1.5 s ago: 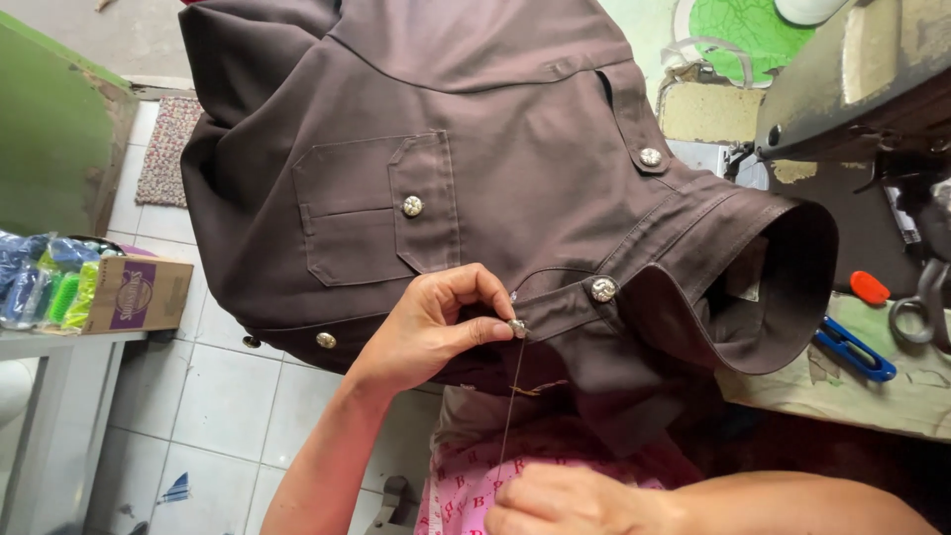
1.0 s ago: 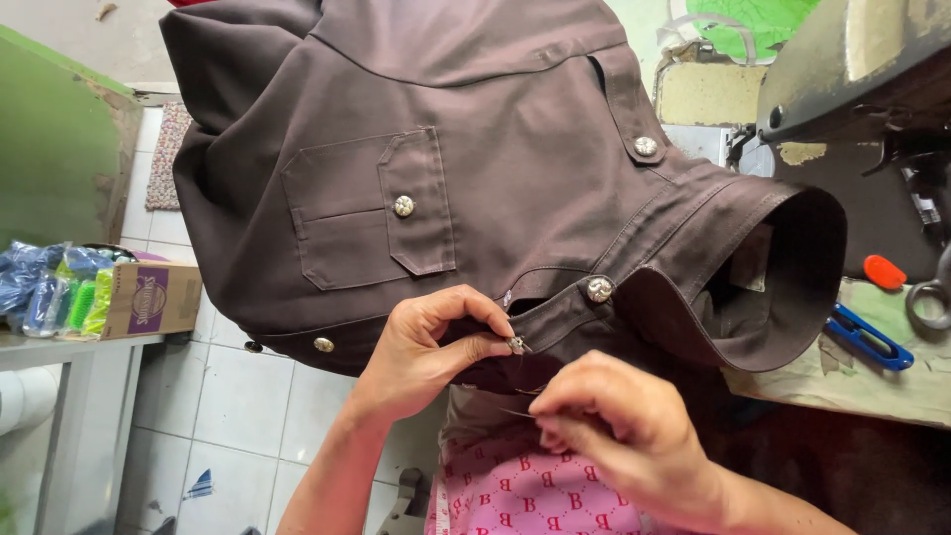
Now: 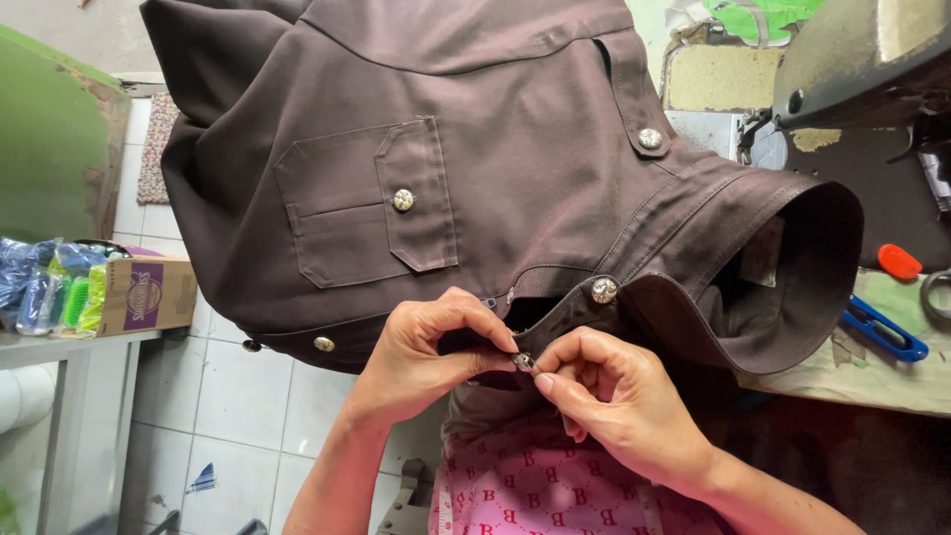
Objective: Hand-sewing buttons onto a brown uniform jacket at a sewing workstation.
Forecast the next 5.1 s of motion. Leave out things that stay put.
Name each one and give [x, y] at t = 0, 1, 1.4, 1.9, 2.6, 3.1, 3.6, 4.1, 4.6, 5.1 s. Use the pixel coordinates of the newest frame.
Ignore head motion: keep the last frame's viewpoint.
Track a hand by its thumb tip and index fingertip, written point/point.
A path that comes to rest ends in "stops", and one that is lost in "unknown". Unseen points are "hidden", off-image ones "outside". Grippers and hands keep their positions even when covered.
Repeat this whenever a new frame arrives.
brown uniform jacket: [502, 193] [490, 199] [476, 201] [469, 201] [468, 201] [473, 193] [472, 190] [482, 192] [487, 196] [488, 197]
sewing needle with thread: [532, 366] [530, 369] [531, 368] [533, 358] [542, 249] [569, 69] [568, 58] [518, 291] [501, 322] [493, 333]
silver metal button: [523, 361] [519, 373] [517, 377] [513, 373] [519, 355] [520, 340] [522, 320] [506, 338] [504, 346] [503, 351]
left hand: [514, 365]/[508, 352] [514, 357]/[499, 337] [512, 363]/[490, 338] [506, 358]/[486, 327] [509, 342]/[492, 315] [503, 329]/[506, 331] [519, 333]/[509, 318] [504, 336]/[495, 326] [500, 343]/[494, 333] [500, 349]/[497, 332]
right hand: [537, 382]/[540, 381] [536, 377]/[539, 375] [533, 375]/[537, 373] [546, 369]/[561, 350] [542, 239]/[543, 247] [566, 85]/[583, 90] [573, 71]/[593, 69] [565, 249]/[533, 269] [511, 312]/[519, 319] [503, 325]/[499, 331]

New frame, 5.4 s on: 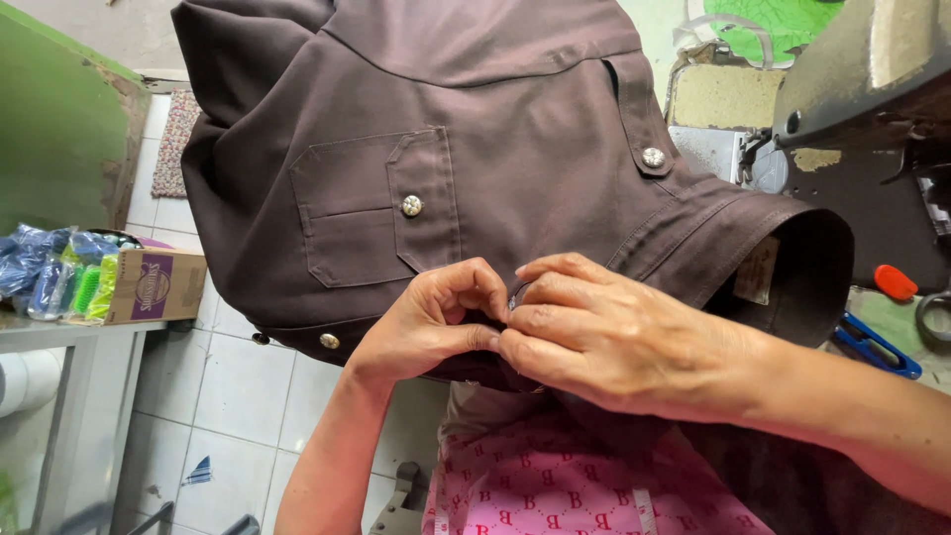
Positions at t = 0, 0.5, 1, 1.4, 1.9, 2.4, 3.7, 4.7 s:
sewing needle with thread: [499, 342] [511, 368] [497, 474] [498, 487] [534, 362] stops
silver metal button: [515, 352] [513, 352] [516, 343] [515, 346] [520, 353] [524, 361] [524, 368] [522, 370]
left hand: [510, 340]/[498, 318] [511, 349]/[498, 316] [514, 328]/[520, 325] [500, 338]/[517, 341] [522, 364]/[516, 336] [522, 366]/[510, 333] [515, 352]/[521, 345] [512, 357]/[513, 351]
right hand: [518, 350]/[506, 340] [522, 396]/[517, 381] [510, 497]/[516, 498] [525, 515]/[504, 497] [542, 385]/[544, 385] [540, 387]/[543, 388] [543, 380]/[539, 372] [549, 372]/[540, 361]

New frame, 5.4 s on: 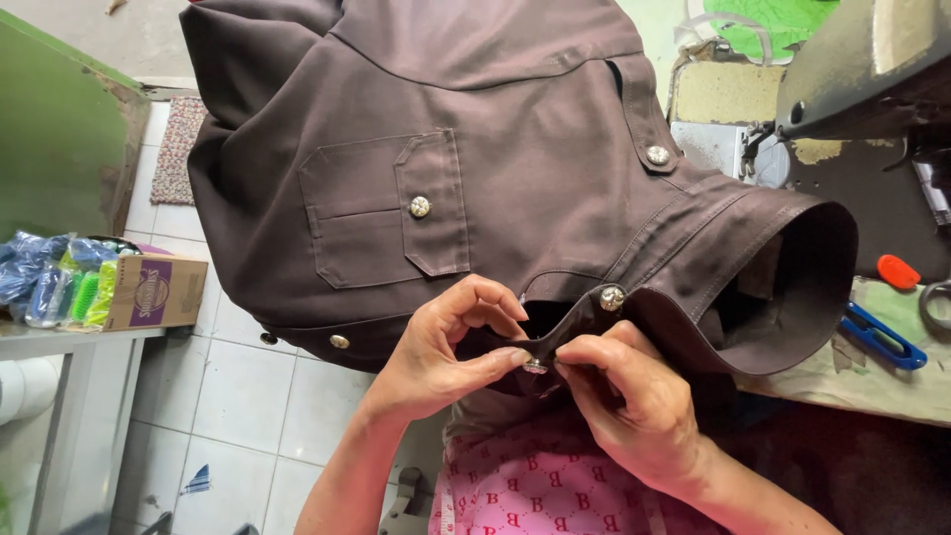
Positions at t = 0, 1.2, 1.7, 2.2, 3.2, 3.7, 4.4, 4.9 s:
sewing needle with thread: [551, 357] [529, 284] [512, 333] [556, 217] [559, 290] [527, 330] [516, 346] [513, 401]
silver metal button: [535, 367] [550, 362] [538, 365] [532, 351] [523, 351] stops
left hand: [526, 355]/[515, 319] [546, 370]/[529, 309] [538, 372]/[508, 312] [534, 363]/[524, 342] [520, 350]/[518, 342] [516, 354]/[514, 341] [516, 347]/[507, 317] [513, 349]/[499, 317]
right hand: [565, 364]/[563, 355] [536, 276]/[550, 284] [525, 350]/[523, 350] [559, 210]/[574, 217] [584, 274]/[569, 275] [539, 315]/[534, 325] [526, 360]/[526, 350] [532, 457]/[521, 438]

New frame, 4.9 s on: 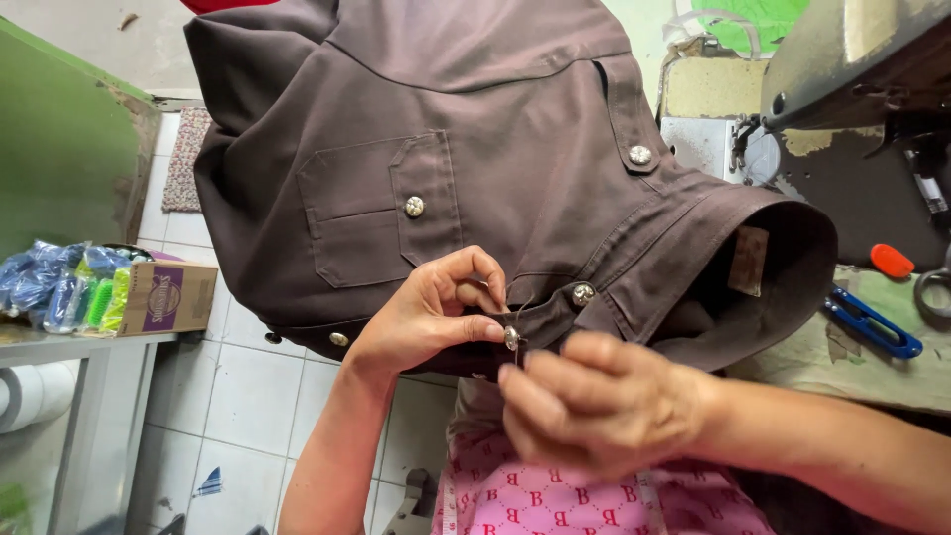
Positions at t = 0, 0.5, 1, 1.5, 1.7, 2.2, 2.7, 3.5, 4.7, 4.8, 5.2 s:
sewing needle with thread: [505, 377] [497, 497] [532, 362] [533, 371] [534, 374] [535, 374] [534, 371] [533, 371] [531, 361] [531, 359] [523, 353]
silver metal button: [511, 337] [514, 348] [518, 355] [522, 364] [524, 367] [525, 371] [524, 372] [527, 377] [523, 368] stops
left hand: [507, 330]/[493, 300] [507, 345]/[509, 332] [515, 366]/[507, 352] [516, 363]/[509, 361] [518, 364]/[512, 364] [521, 369]/[512, 365] [520, 372]/[513, 357] [519, 369]/[510, 359] [514, 366]/[503, 346] [513, 369]/[501, 344] [513, 367]/[497, 332]
right hand: [523, 430]/[513, 413] [523, 528]/[505, 519] [541, 384]/[542, 386] [543, 390]/[541, 388] [543, 390]/[541, 388] [546, 384]/[538, 374] [550, 375]/[540, 368] [547, 366]/[542, 374] [543, 366]/[537, 361] [546, 366]/[540, 356] [544, 358]/[533, 349]

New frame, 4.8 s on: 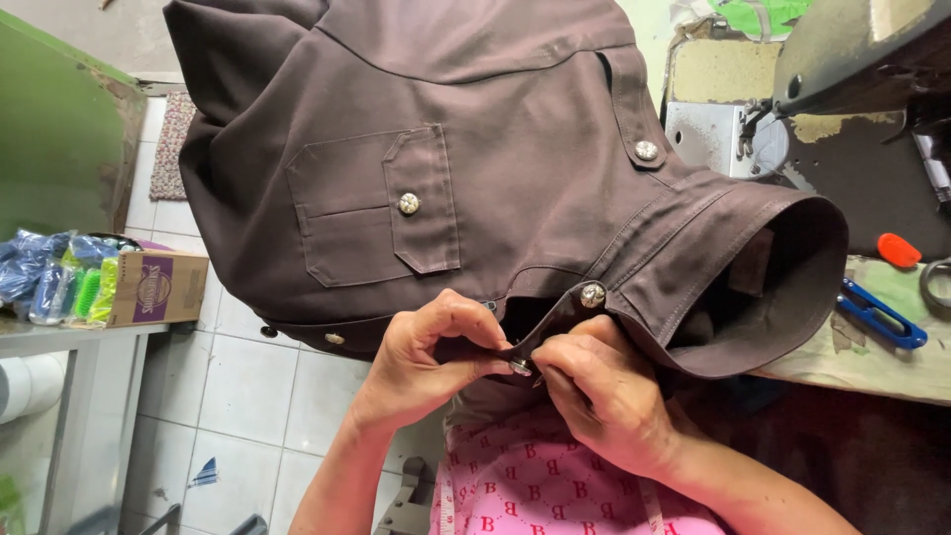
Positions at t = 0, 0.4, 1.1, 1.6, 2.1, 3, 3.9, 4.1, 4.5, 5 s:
brown uniform jacket: [502, 199] [499, 199] [493, 201] [496, 202] [489, 206] [472, 208] [453, 217] [451, 218] [452, 220] [444, 224]
sewing needle with thread: [530, 360] [522, 354] [519, 342] [614, 261] [623, 295] [573, 360] [534, 354] [534, 356] [537, 369] [540, 368]
left hand: [512, 369]/[500, 345] [512, 368]/[495, 332] [508, 359]/[494, 323] [512, 358]/[499, 345] [535, 371]/[515, 355] [500, 374]/[501, 376] [499, 391]/[499, 390] [495, 391]/[497, 392] [491, 399]/[498, 401] [489, 399]/[497, 392]
right hand: [546, 367]/[540, 356] [545, 360]/[533, 350] [538, 327]/[530, 323] [632, 256]/[632, 255] [646, 284]/[647, 275] [603, 376]/[592, 373] [555, 381]/[552, 373] [554, 385]/[551, 375] [552, 394]/[548, 379] [558, 398]/[551, 378]

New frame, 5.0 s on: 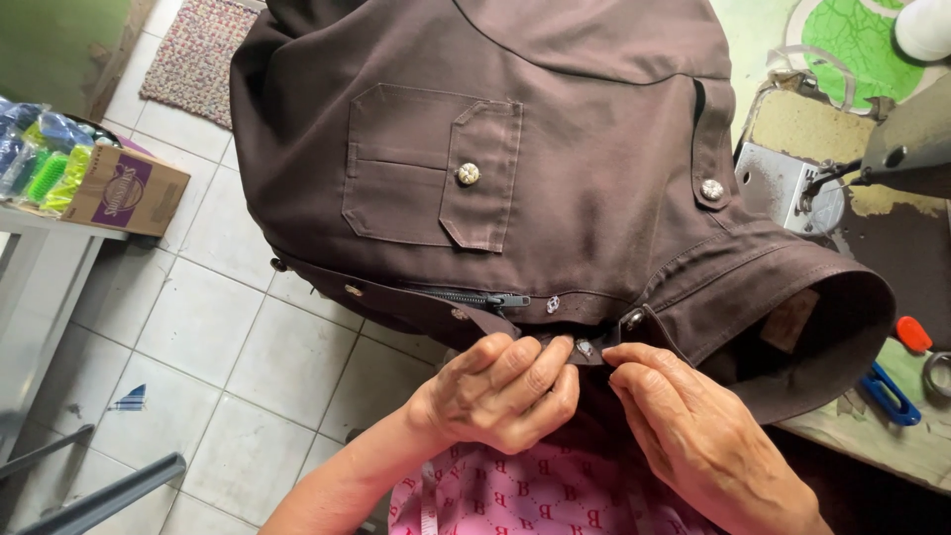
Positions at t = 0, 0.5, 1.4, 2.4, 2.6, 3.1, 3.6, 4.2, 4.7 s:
brown uniform jacket: [557, 196] [571, 198] [593, 199] [591, 203] [593, 204] [594, 201] [605, 203] [577, 208] [563, 213]
sewing needle with thread: [603, 363] [634, 333] [662, 387] [586, 368] [588, 369] [592, 374] stops
silver metal button: hidden hidden [568, 352] [569, 364] [571, 365] [579, 374] [593, 376] hidden hidden
left hand: [565, 381]/[566, 376] [567, 350]/[577, 354] [576, 371]/[560, 323] [572, 376]/[557, 332] [571, 376]/[558, 337] [572, 373]/[569, 350] [580, 369]/[596, 361] [586, 427]/[585, 421] [578, 424]/[575, 423]
right hand: [617, 396]/[614, 375] [661, 345]/[659, 335] [694, 375]/[706, 370] [604, 383]/[595, 372] [608, 385]/[599, 374] [609, 389]/[603, 378] [600, 389]/[591, 373] [595, 380]/[589, 372] [601, 387]/[599, 377]

